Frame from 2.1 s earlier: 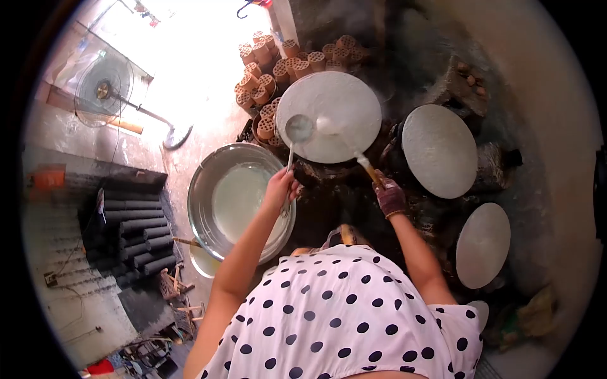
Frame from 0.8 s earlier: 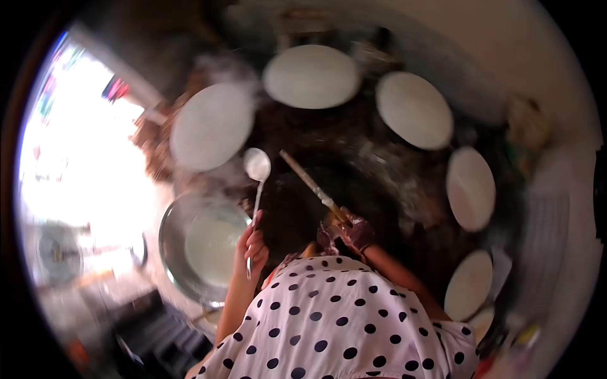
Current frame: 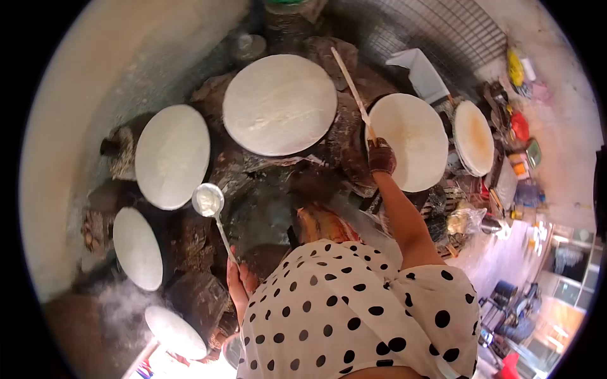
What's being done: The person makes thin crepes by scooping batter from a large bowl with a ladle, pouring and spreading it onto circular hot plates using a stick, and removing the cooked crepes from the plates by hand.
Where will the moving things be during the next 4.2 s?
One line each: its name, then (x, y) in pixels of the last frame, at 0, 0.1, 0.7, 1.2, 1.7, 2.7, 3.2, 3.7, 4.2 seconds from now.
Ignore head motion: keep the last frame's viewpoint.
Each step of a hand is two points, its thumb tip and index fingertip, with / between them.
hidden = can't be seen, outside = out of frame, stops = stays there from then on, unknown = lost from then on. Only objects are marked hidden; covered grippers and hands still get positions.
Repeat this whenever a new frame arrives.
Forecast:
metal ladle: (217, 220) (223, 208) (283, 207) (308, 225) (335, 219) (372, 203) (317, 342) (262, 362) (261, 363)
long wooden spreading stick: (356, 95) (384, 90) (448, 100) (421, 88) (457, 92) (467, 131) (312, 258) (263, 343) (270, 346)
thin round crepe with browned centre: (408, 142) (408, 139) (404, 142) (407, 139) (442, 137) (489, 137) (496, 170) stops
left hand: (231, 264)/(232, 248) (233, 253)/(235, 237) (282, 252)/(282, 242) (315, 271)/(316, 255) (344, 264)/(342, 248) (375, 248)/(376, 233) (326, 348)/(323, 342) (270, 364)/(272, 362) (273, 368)/(272, 365)
right hand: (371, 143)/(373, 145) (396, 139)/(397, 141) (450, 132)/(452, 136) (437, 118)/(441, 117) (466, 125)/(465, 123) (481, 162)/(480, 158) (359, 262)/(357, 262) (269, 343)/(265, 340) (278, 349)/(273, 342)

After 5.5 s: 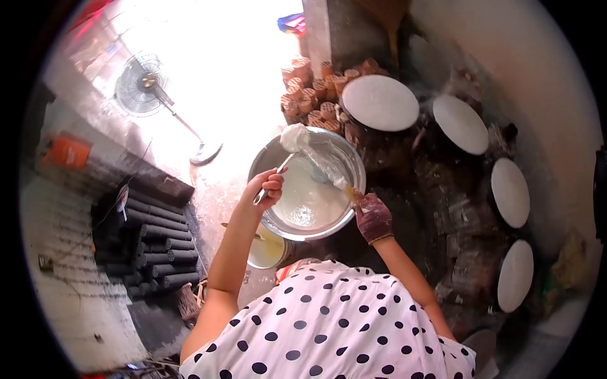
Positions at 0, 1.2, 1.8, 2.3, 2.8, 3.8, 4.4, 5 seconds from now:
metal ladle: (286, 159) (486, 373) outside (526, 345) (514, 316) (507, 317) (502, 314) (502, 316)
long wooden spreading stick: (337, 178) outside outside (456, 375) (451, 373) (469, 371) (462, 370) (471, 363)
left hand: (274, 170)/(282, 168) (486, 367)/(482, 369) (476, 371)/(475, 372) (517, 333)/(520, 333) (511, 303)/(508, 307) (504, 307)/(500, 311) (497, 305)/(494, 309) (498, 308)/(494, 311)
right hand: (358, 208)/(358, 194) outside (427, 371)/(426, 378) (449, 358)/(445, 363) (438, 360)/(441, 363) (449, 371)/(447, 375) (445, 374)/(442, 375) outside/(450, 378)

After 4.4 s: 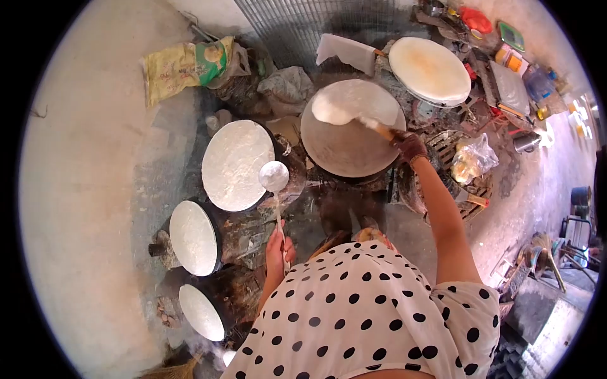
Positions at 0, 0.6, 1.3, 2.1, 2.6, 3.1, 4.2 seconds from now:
metal ladle: (277, 201) (278, 198) (285, 221) (272, 251) (254, 272) (265, 261) (302, 224)
long wooden spreading stick: (365, 121) (350, 130) (352, 135) (323, 152) (316, 163) (339, 173) (387, 161)
left hand: (278, 233)/(284, 222) (278, 228)/(284, 217) (289, 251)/(292, 241) (279, 279)/(281, 268) (260, 298)/(264, 288) (267, 288)/(272, 277) (304, 255)/(309, 243)
right hand: (386, 143)/(388, 138) (388, 140)/(386, 133) (393, 135)/(391, 130) (342, 195)/(346, 187) (332, 197)/(334, 193) (361, 203)/(361, 205) (411, 187)/(408, 188)

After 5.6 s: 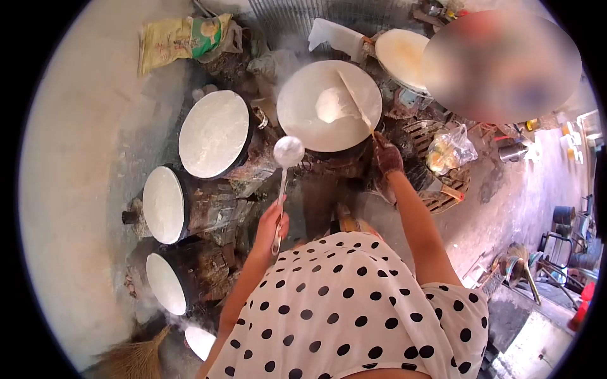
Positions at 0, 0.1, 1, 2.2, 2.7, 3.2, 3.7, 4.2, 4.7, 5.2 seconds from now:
metal ladle: (285, 176) (288, 165) (270, 158) (166, 291) (187, 315) (187, 327) (166, 315) (163, 311) (165, 295) (169, 292)
long wooden spreading stick: (358, 108) (351, 126) (322, 154) (179, 195) (173, 222) (138, 246) (165, 205) (167, 208) (169, 230) (148, 239)
left hand: (278, 206)/(284, 197) (282, 192)/(288, 184) (258, 188)/(268, 178) (181, 309)/(180, 299) (196, 318)/(194, 313) (197, 331)/(192, 326) (176, 319)/(172, 314) (176, 316)/(175, 311) (176, 309)/(175, 301) (179, 304)/(178, 297)
right hand: (374, 149)/(372, 137) (375, 153)/(373, 140) (349, 174)/(347, 164) (195, 215)/(201, 214) (186, 238)/(195, 234) (151, 254)/(157, 253) (181, 213)/(187, 213) (187, 215)/(193, 214) (185, 213)/(185, 206) (162, 231)/(160, 222)

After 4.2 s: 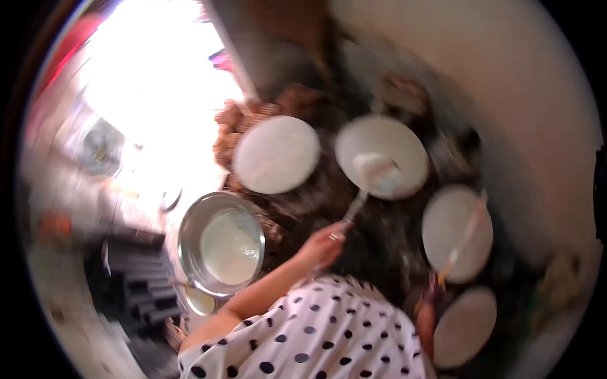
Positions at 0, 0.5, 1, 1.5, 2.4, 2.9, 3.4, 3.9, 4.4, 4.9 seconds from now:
metal ladle: (360, 199) (380, 221) (379, 226) (349, 222) (377, 220) (430, 269) (408, 255) (431, 288) (431, 305) (412, 326)
long wooden spreading stick: (457, 251) (438, 224) (448, 188) (432, 182) (538, 257) hidden outside outside (425, 342) (397, 309)
thin round pale crepe: (457, 233) (457, 233) (462, 235) (462, 238) (501, 262) outside outside outside stops
left hand: (344, 235)/(351, 224) (353, 240)/(364, 235) (357, 247)/(366, 242) (339, 252)/(346, 241) (355, 248)/(364, 239) (402, 262)/(410, 266) (392, 240)/(396, 247) (414, 274)/(417, 281) (411, 297)/(414, 296) (397, 315)/(400, 316)
right hand: (434, 275)/(431, 278) (438, 267)/(444, 269) (444, 223)/(453, 224) (441, 211)/(453, 199) (525, 262)/(526, 265) unknown

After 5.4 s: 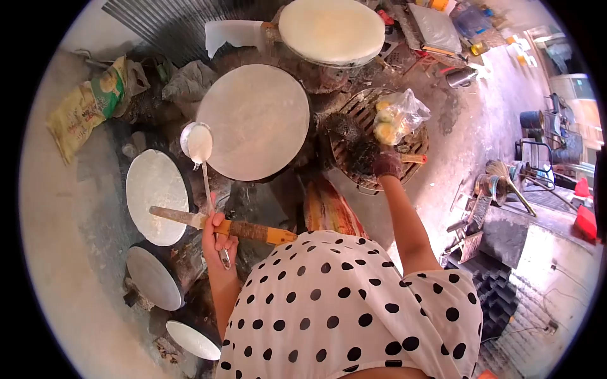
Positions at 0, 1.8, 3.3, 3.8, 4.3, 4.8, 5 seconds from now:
metal ladle: (206, 175) (189, 357) (219, 372) (214, 340) (218, 290) (243, 324) (259, 347)
long wooden spreading stick: (218, 226) (204, 361) (234, 373) (241, 357) (242, 321) (241, 323) (232, 302)
dark greasy wiping cloth: (364, 156) (126, 284) (200, 285) (243, 262) (319, 218) (311, 260) hidden
left hand: (209, 216)/(213, 197) (198, 361)/(198, 355) (227, 370)/(223, 365) (239, 357)/(231, 345) (237, 316)/(235, 302) (266, 344)/(262, 331) (284, 357)/(275, 350)
right hand: (376, 152)/(385, 142) (130, 262)/(126, 259) (213, 271)/(206, 265) (299, 239)/(296, 230) (326, 222)/(324, 215) (280, 323)/(278, 317) (264, 305)/(266, 302)

